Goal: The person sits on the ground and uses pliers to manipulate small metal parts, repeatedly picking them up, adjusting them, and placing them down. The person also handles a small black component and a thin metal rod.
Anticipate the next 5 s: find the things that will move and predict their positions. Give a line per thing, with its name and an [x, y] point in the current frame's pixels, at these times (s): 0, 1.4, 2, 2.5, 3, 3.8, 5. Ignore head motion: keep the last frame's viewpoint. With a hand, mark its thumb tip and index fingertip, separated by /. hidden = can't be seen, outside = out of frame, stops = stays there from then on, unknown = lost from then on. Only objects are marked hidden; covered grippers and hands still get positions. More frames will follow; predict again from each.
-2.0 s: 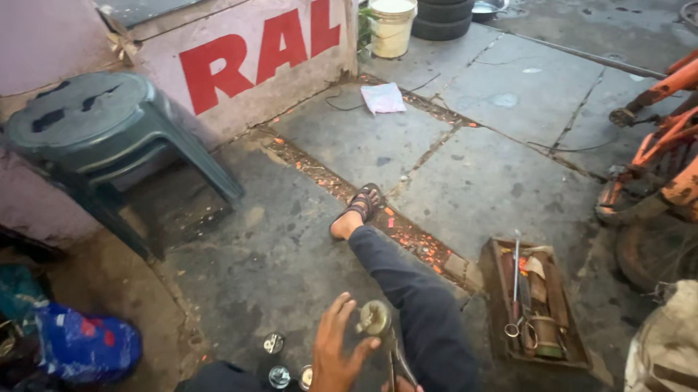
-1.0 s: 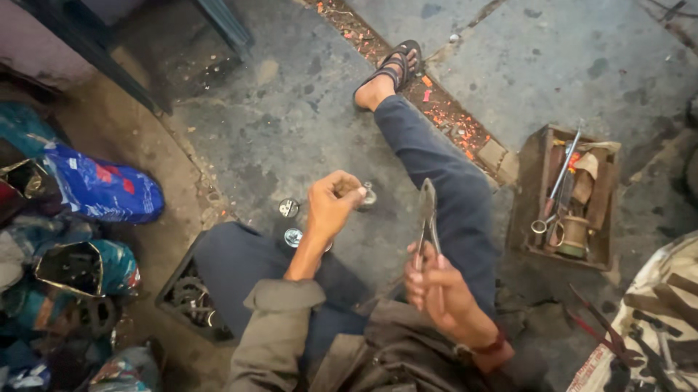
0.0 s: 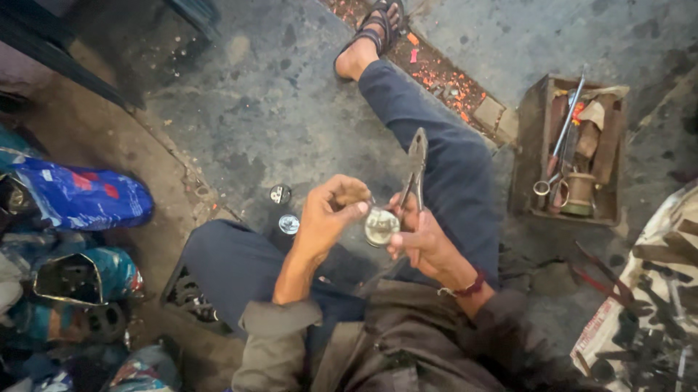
pliers with reddish handles: [416, 176] [409, 182] [390, 185] [353, 213] [360, 216] [368, 200] [350, 218]
chrome bicycle bell dome: [381, 228] [378, 230] [372, 230] [314, 197] [321, 207] [329, 185] [314, 206]
bicycle bell base with lever mechanism: [381, 225] [377, 226] [365, 223] hidden hidden hidden hidden
left hand: [366, 207]/[366, 192] [376, 242]/[382, 210] [364, 209]/[377, 207] [277, 180]/[305, 179] [289, 187]/[311, 187] [299, 187]/[308, 169] [285, 202]/[302, 184]
right hand: [393, 239]/[392, 202] [387, 235]/[389, 201] [384, 215]/[373, 208] [372, 244]/[366, 206] [388, 230]/[376, 200] [387, 225]/[383, 190] [377, 246]/[370, 198]

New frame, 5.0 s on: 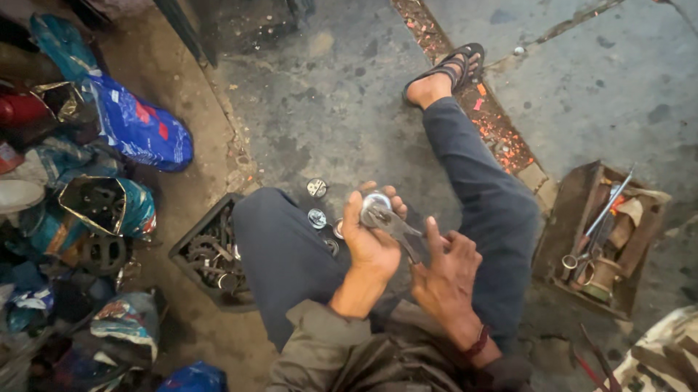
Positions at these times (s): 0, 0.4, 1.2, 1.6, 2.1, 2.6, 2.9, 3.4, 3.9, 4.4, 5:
pliers with reddish handles: [401, 231] [408, 232] [420, 225] [423, 227] [426, 227] [443, 237] [439, 227] [455, 231] [454, 234] [449, 242] [484, 224]
chrome bicycle bell dome: [375, 208] [381, 207] [392, 210] [395, 210] [397, 210] [404, 214] [408, 215] [417, 218] [420, 220] [419, 232] [411, 241]
left hand: [352, 195]/[370, 184] [358, 197]/[376, 185] [369, 192]/[390, 188] [372, 193]/[392, 188] [375, 192]/[397, 189] [383, 193]/[408, 194] [388, 192]/[414, 198] [435, 245]/[430, 198] [438, 242]/[434, 201] [409, 208]/[427, 220] [399, 221]/[419, 235]
right hand: [416, 265]/[431, 219] [427, 251]/[432, 219] [449, 246]/[458, 209] [448, 247]/[452, 211] [455, 247]/[451, 211] [451, 249]/[457, 229] [465, 243]/[473, 212] [487, 239]/[490, 211] [488, 240]/[502, 224] [491, 252]/[489, 233] [482, 243]/[490, 230]

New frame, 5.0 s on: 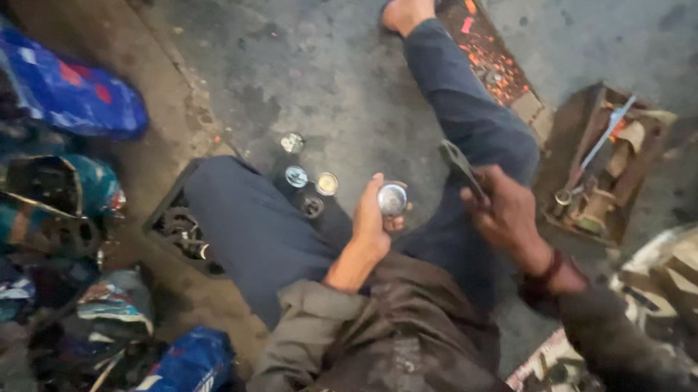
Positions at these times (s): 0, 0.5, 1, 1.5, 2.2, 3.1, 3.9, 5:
pliers with reddish handles: [467, 174] [424, 197] [421, 200] [420, 204] [418, 199] hidden [374, 229] [377, 150]
chrome bicycle bell dome: [392, 199] [380, 190] [385, 192] [388, 195] [385, 193] hidden [346, 152] [325, 128]
left hand: [377, 180]/[399, 192] [358, 170]/[386, 171] [361, 173]/[389, 174] [365, 175]/[393, 179] [366, 176]/[389, 179] [419, 209]/[409, 208] [328, 135]/[356, 135] [306, 109]/[323, 115]
right hand: [465, 195]/[474, 181] [452, 212]/[455, 183] [451, 203]/[457, 175] [458, 203]/[459, 193] [459, 205]/[455, 185] [415, 203]/[425, 197] [400, 309]/[354, 254] [376, 172]/[379, 168]

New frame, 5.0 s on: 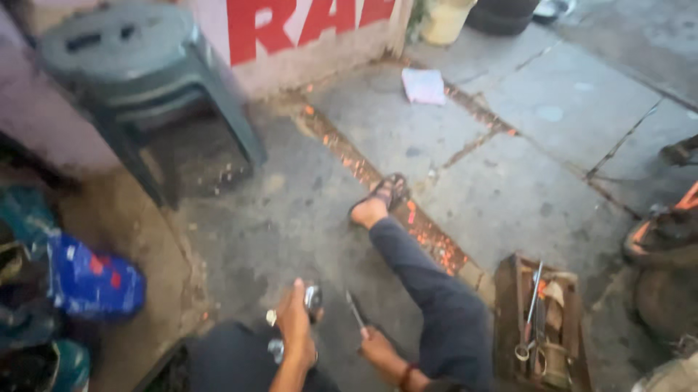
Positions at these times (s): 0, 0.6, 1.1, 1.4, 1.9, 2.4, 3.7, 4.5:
pliers with reddish handles: [358, 317] hidden hidden hidden hidden hidden [351, 347] [351, 347]
chrome bicycle bell dome: [313, 298] [336, 307] [344, 301] [342, 306] [347, 303] [344, 299] [342, 300] [367, 290]
left hand: [299, 284]/[311, 287] [335, 294]/[335, 285] [338, 298]/[340, 282] [334, 296]/[340, 280] [334, 300]/[341, 286] [332, 298]/[340, 283] [325, 297]/[339, 281] [315, 297]/[342, 286]
right hand: [359, 339]/[360, 335] [346, 301]/[340, 315] [353, 309]/[354, 316] [356, 309]/[356, 322] [357, 314]/[359, 312] [354, 310]/[356, 310] [360, 306]/[362, 300] [367, 298]/[355, 286]

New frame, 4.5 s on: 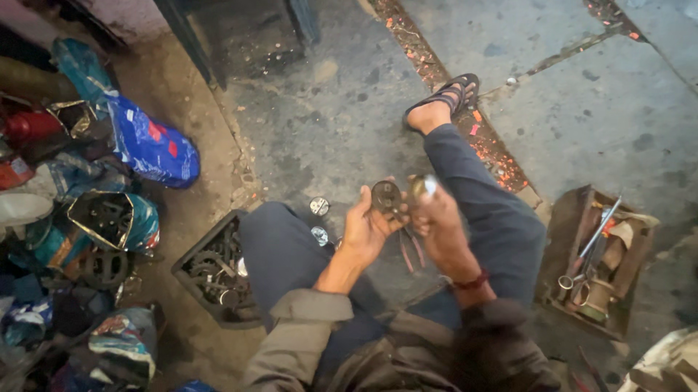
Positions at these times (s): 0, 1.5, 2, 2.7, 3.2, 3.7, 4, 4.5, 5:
chrome bicycle bell dome: [424, 187] hidden hidden hidden hidden [368, 251] stops
bicycle bell base with lever mechanism: [385, 197] [380, 191] [377, 192] [387, 197] [395, 207] [394, 203] [391, 204] [386, 201] [385, 204]
left hand: [363, 186]/[393, 180] [360, 188]/[368, 167] [360, 193]/[376, 174] [367, 205]/[387, 177] [417, 230]/[394, 177] [406, 220]/[392, 177] [403, 222]/[393, 179] [394, 223]/[393, 174] [393, 220]/[390, 178]
right hand: [422, 196]/[409, 182] [380, 244]/[386, 246] [410, 196]/[405, 205] [416, 202]/[415, 207] [425, 193]/[421, 201] [424, 196]/[421, 206] [421, 197]/[418, 202] [418, 197]/[414, 203] [418, 198]/[412, 205]

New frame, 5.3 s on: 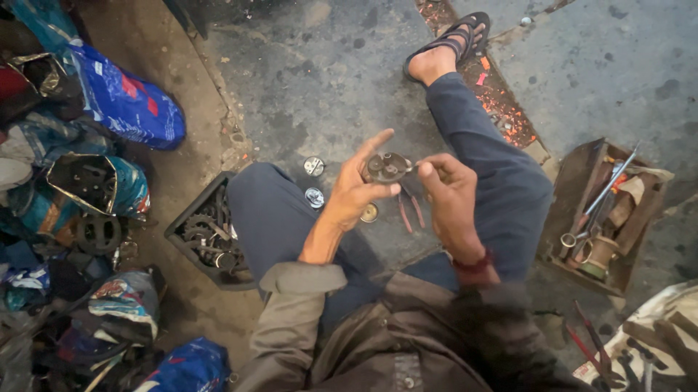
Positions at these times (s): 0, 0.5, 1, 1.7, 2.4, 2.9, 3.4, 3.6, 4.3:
pliers with reddish handles: [408, 207] [408, 207] [408, 207] [408, 207] [385, 175] [393, 185] [385, 181] [355, 168] [341, 201]
bicycle bell base with lever mechanism: [387, 168] [387, 176] [393, 174] [394, 183] [295, 162] [272, 157] [282, 149] [297, 153] [328, 177]
left hand: [397, 191]/[391, 131] [400, 204]/[391, 129] [398, 187]/[372, 118] [397, 200]/[391, 130] [316, 175]/[293, 142] [293, 168]/[269, 141] [296, 164]/[271, 131] [301, 163]/[294, 131] [324, 192]/[334, 158]
right hand: [422, 165]/[418, 166] [425, 181]/[428, 174] [414, 177]/[418, 162] [405, 172]/[410, 178] [380, 190]/[381, 190] [407, 195]/[415, 175] [399, 197]/[400, 194] [387, 198]/[372, 183] [393, 228]/[376, 200]

